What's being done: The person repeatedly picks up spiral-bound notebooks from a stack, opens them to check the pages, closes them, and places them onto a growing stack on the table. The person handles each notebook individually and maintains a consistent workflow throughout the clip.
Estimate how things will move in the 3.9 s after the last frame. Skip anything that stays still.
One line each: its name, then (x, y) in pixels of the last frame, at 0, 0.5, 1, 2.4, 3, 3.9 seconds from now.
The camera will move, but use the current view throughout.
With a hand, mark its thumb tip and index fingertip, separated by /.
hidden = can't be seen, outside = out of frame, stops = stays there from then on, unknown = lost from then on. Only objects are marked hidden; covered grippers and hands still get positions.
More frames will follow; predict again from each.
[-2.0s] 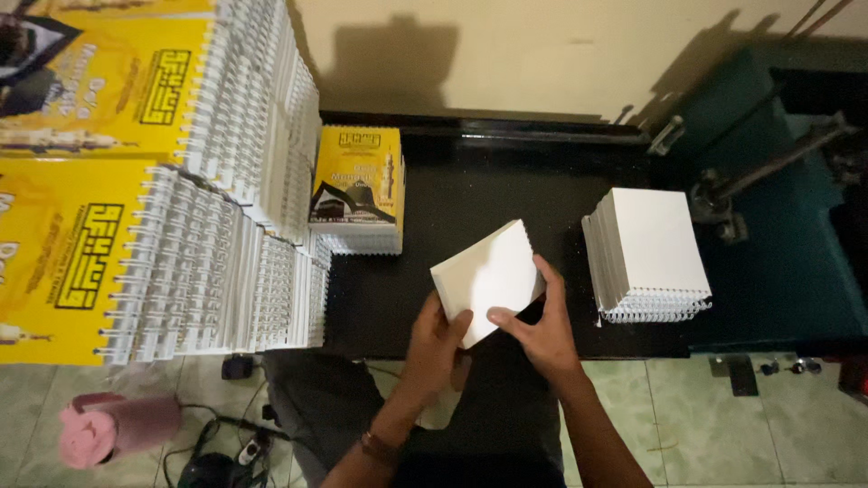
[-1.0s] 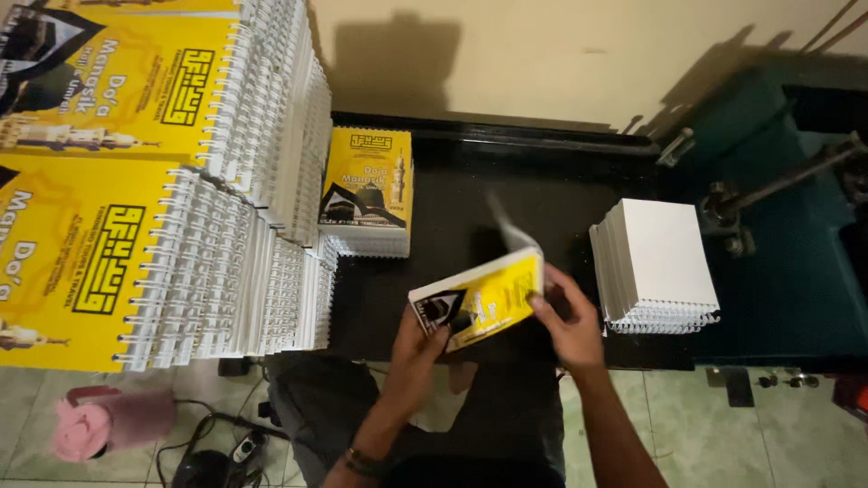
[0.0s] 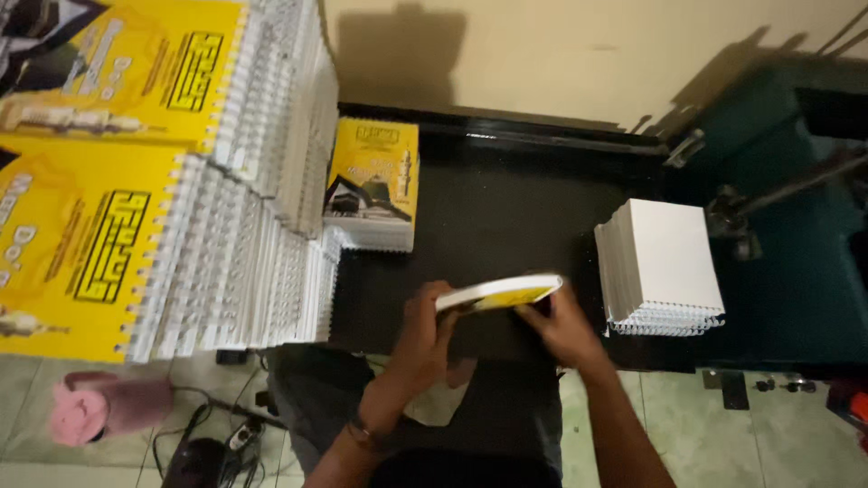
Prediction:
small spiral notebook with yellow cover: (498, 294) (435, 214) (377, 165) stops
small spiral notebook with yellow cover: (675, 253) (675, 253) (675, 253) (675, 253) (675, 253) (613, 332)
left hand: (450, 311)/(451, 299) (406, 279)/(397, 270) (368, 223)/(368, 227) (440, 283)/(444, 270) (459, 293)/(466, 281) (492, 319)/(498, 301)
right hand: (518, 309)/(527, 282) (494, 182)/(492, 163) (404, 114)/(405, 106) (507, 216)/(500, 198) (681, 335)/(688, 312) (664, 315)/(647, 303)

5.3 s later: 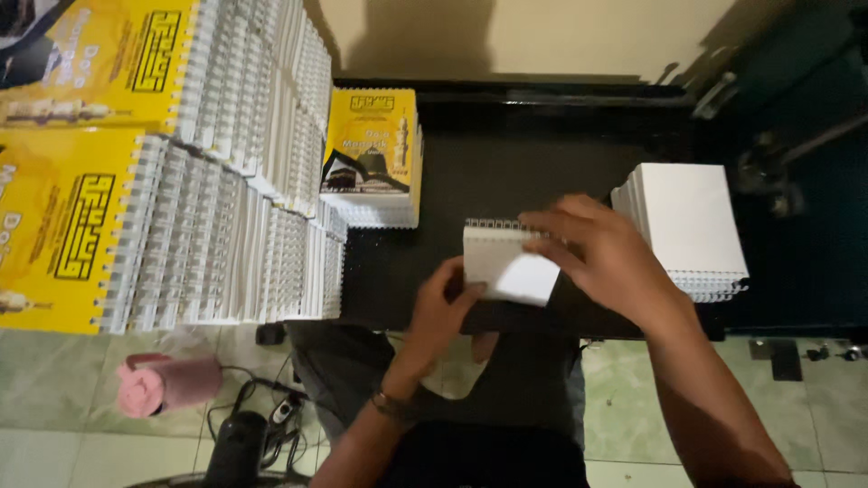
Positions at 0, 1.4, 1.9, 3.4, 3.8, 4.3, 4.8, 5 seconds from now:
small spiral notebook with yellow cover: (511, 262) (513, 173) (511, 150) stops
left hand: (485, 285)/(474, 260) (503, 222)/(476, 168) (504, 192)/(473, 144) (506, 189)/(475, 147) (505, 191)/(474, 148) (505, 191)/(474, 148) (505, 191)/(473, 148) (504, 202)/(469, 153)
right hand: (528, 240)/(524, 223) (517, 226)/(547, 183) (514, 199)/(545, 157) (519, 196)/(548, 156) (518, 196)/(547, 159) (519, 195)/(547, 154) (518, 196)/(547, 157) (520, 205)/(546, 162)

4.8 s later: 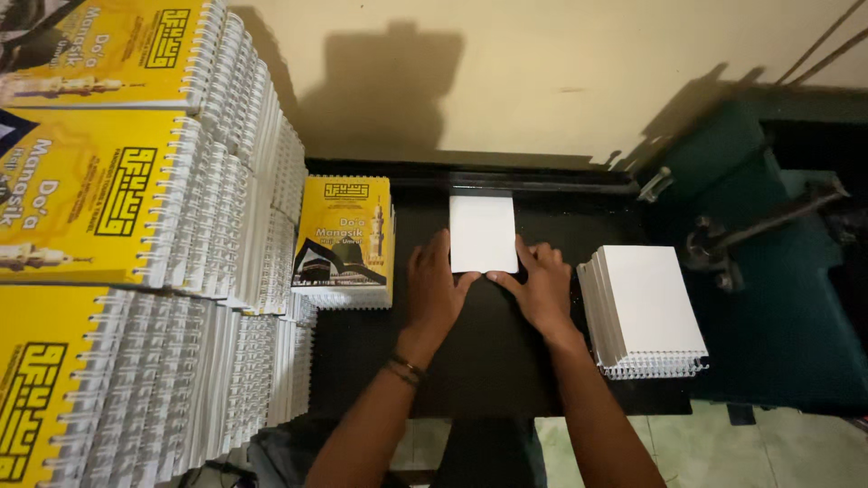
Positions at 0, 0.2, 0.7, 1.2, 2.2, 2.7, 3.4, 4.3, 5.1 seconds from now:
small spiral notebook with yellow cover: (483, 232) (483, 232) (477, 371) (487, 353) (454, 347) (451, 361) (477, 364) (386, 260) (339, 230)
left hand: (478, 272)/(444, 230) (476, 283)/(441, 236) (480, 424)/(488, 379) (474, 401)/(463, 357) (429, 389)/(411, 348) (430, 405)/(414, 368) (435, 389)/(435, 367) (354, 333)/(369, 327) (364, 324)/(326, 293)
right hand: (489, 275)/(515, 236) (491, 284)/(514, 241) (532, 373)/(525, 355) (497, 374)/(537, 315) (559, 365)/(592, 357) (530, 373)/(535, 334) (512, 368)/(508, 350) (417, 194)/(409, 189) (370, 179)/(371, 175)

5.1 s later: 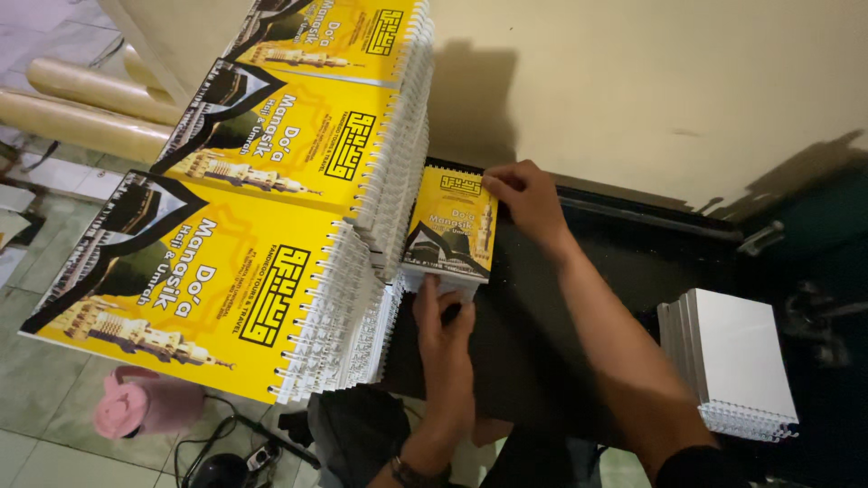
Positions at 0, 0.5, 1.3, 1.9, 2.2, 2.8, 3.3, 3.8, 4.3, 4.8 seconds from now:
small spiral notebook with yellow cover: (745, 352) (745, 352) (751, 355) (691, 415) (582, 400) (569, 382) (569, 376) (575, 382) (579, 388) (573, 355)
left hand: (466, 307)/(433, 272) (457, 312)/(425, 278) (540, 377)/(550, 361) (565, 393)/(576, 371) (575, 397)/(581, 375) (551, 380)/(554, 360) (553, 381)/(559, 358) (559, 379)/(556, 354) (577, 396)/(575, 373) (555, 374)/(532, 338)
right hand: (487, 179)/(486, 177) (513, 186)/(510, 175) (753, 437)/(764, 417) (766, 437)/(755, 425) (626, 403)/(620, 390) (578, 380)/(574, 368) (573, 383)/(574, 360) (611, 389)/(601, 366) (620, 409)/(610, 373) (598, 313)/(595, 302)

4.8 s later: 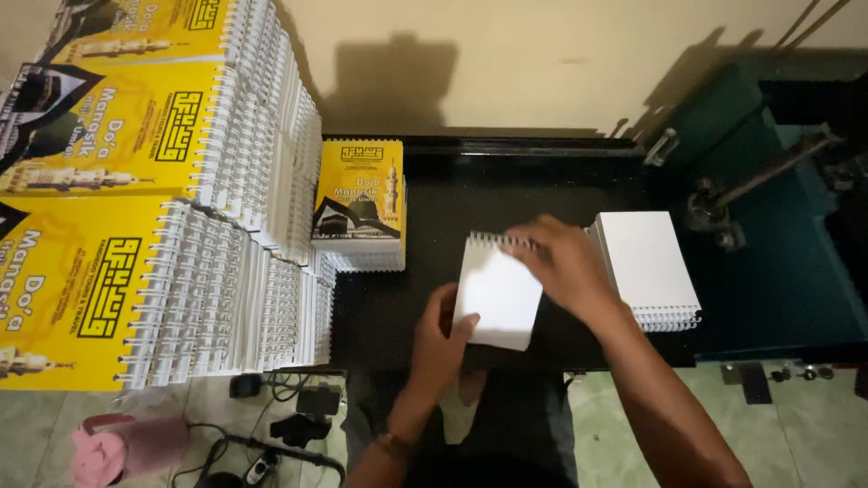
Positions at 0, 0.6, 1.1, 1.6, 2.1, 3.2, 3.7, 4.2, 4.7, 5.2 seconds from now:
small spiral notebook with yellow cover: (499, 291) (490, 271) (496, 243) (493, 194) stops
left hand: (480, 311)/(459, 284) (479, 320)/(446, 274) (483, 286)/(462, 237) (486, 232)/(464, 194) (486, 226)/(463, 188) (485, 230)/(462, 193) stops
right hand: (507, 245)/(504, 236) (511, 296)/(535, 271) (502, 293)/(527, 251) (500, 241)/(526, 203) (499, 235)/(525, 200) stops

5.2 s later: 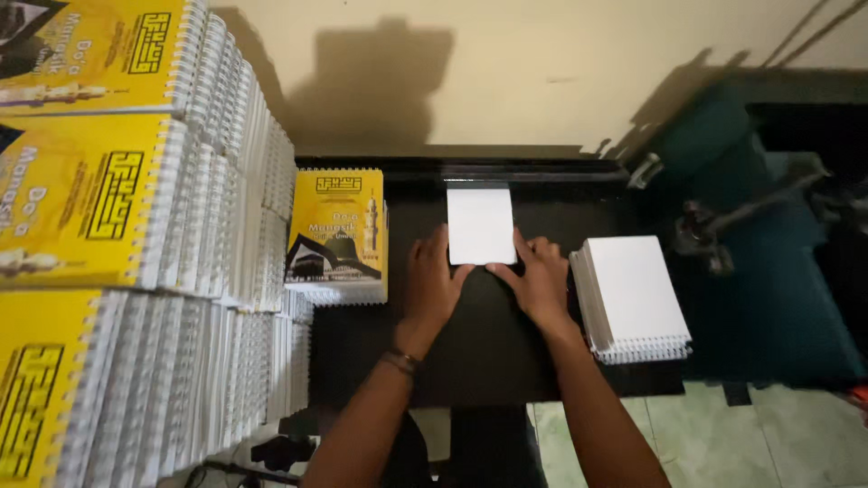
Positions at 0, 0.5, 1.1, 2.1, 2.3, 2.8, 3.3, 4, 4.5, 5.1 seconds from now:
small spiral notebook with yellow cover: (480, 224) (475, 372) (474, 356) (467, 348) (462, 349) (461, 348) (460, 357) (462, 347) (431, 389) (331, 212)
left hand: (471, 262)/(443, 223) (472, 416)/(463, 366) (468, 401)/(459, 362) (452, 377)/(396, 319) (442, 365)/(427, 345) (438, 373)/(394, 326) (442, 377)/(429, 364) (423, 388)/(418, 359) (374, 376)/(364, 334) (360, 333)/(318, 297)
right hand: (490, 264)/(514, 229) (533, 359)/(520, 354) (483, 382)/(519, 315) (513, 356)/(510, 323) (514, 349)/(517, 320) (509, 353)/(506, 328) (502, 355)/(503, 335) (536, 346)/(515, 316) (465, 329)/(444, 322) (328, 153)/(321, 151)

